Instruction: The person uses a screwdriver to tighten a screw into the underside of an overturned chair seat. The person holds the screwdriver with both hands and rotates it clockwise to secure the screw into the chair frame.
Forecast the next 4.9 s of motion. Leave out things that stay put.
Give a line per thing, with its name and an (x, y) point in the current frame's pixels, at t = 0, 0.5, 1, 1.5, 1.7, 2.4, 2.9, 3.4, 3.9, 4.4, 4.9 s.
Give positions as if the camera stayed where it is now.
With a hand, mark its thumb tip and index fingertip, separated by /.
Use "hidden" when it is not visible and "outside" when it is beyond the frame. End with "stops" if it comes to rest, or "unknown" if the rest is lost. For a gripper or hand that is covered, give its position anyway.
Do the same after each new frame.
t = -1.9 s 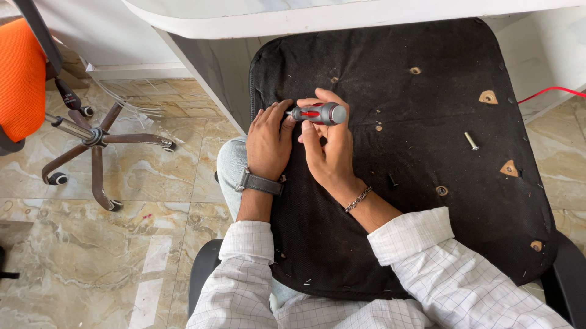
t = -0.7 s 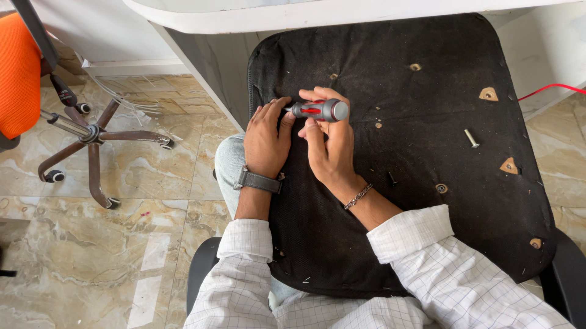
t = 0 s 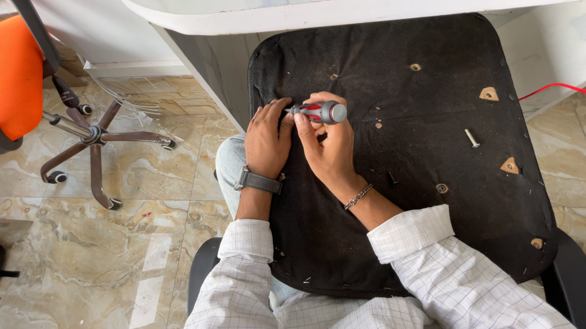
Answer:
grey and red screwdriver: (318, 112) (315, 109) (316, 108) (317, 106) (320, 109) (324, 112) (326, 119) (321, 115) (324, 120) (319, 122) (320, 124)
left hand: (291, 112)/(287, 99) (291, 110)/(286, 98) (291, 111)/(287, 99) (291, 110)/(287, 99) (294, 112)/(287, 99) (292, 113)/(284, 100) (296, 117)/(293, 101) (297, 118)/(291, 98) (298, 121)/(296, 104) (298, 118)/(294, 112) (300, 120)/(294, 105)
right hand: (297, 117)/(305, 115) (302, 119)/(309, 100) (307, 119)/(320, 88) (308, 119)/(320, 94) (302, 116)/(322, 99) (303, 121)/(321, 93) (300, 120)/(312, 101) (299, 119)/(308, 101) (299, 120)/(302, 106) (306, 128)/(317, 103) (308, 129)/(315, 110)

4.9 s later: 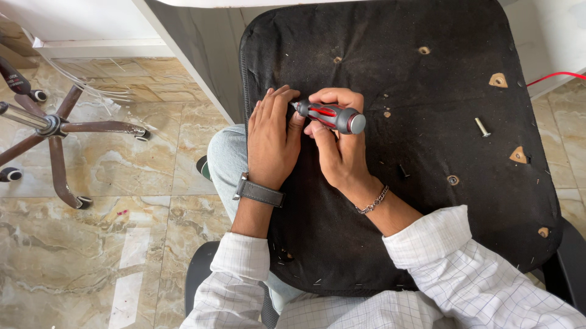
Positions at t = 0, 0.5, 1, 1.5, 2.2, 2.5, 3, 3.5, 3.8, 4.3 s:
grey and red screwdriver: (329, 115) (330, 112) (333, 108) stops
right hand: (314, 121)/(324, 99) (314, 119)/(323, 97) (316, 115)/(325, 94) (317, 114)/(324, 93) (314, 108)/(324, 101) (317, 114)/(325, 91) stops

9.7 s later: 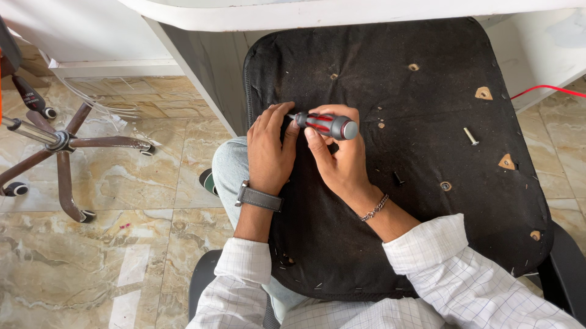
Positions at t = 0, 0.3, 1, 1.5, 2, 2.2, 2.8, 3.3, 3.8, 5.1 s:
left hand: (297, 120)/(290, 104) (298, 121)/(293, 107) (299, 123)/(295, 109) (297, 121)/(293, 110) (297, 123)/(289, 104) (292, 120)/(287, 105) (282, 123)/(277, 108) (288, 124)/(283, 107) (287, 119)/(281, 106) (292, 119)/(292, 107)
right hand: (307, 131)/(318, 113) (309, 135)/(321, 114) (310, 126)/(328, 123) (313, 131)/(324, 116) (305, 133)/(328, 117) (314, 123)/(330, 100) (319, 125)/(332, 105) (318, 124)/(331, 104) (313, 128)/(326, 109) (313, 132)/(322, 110)

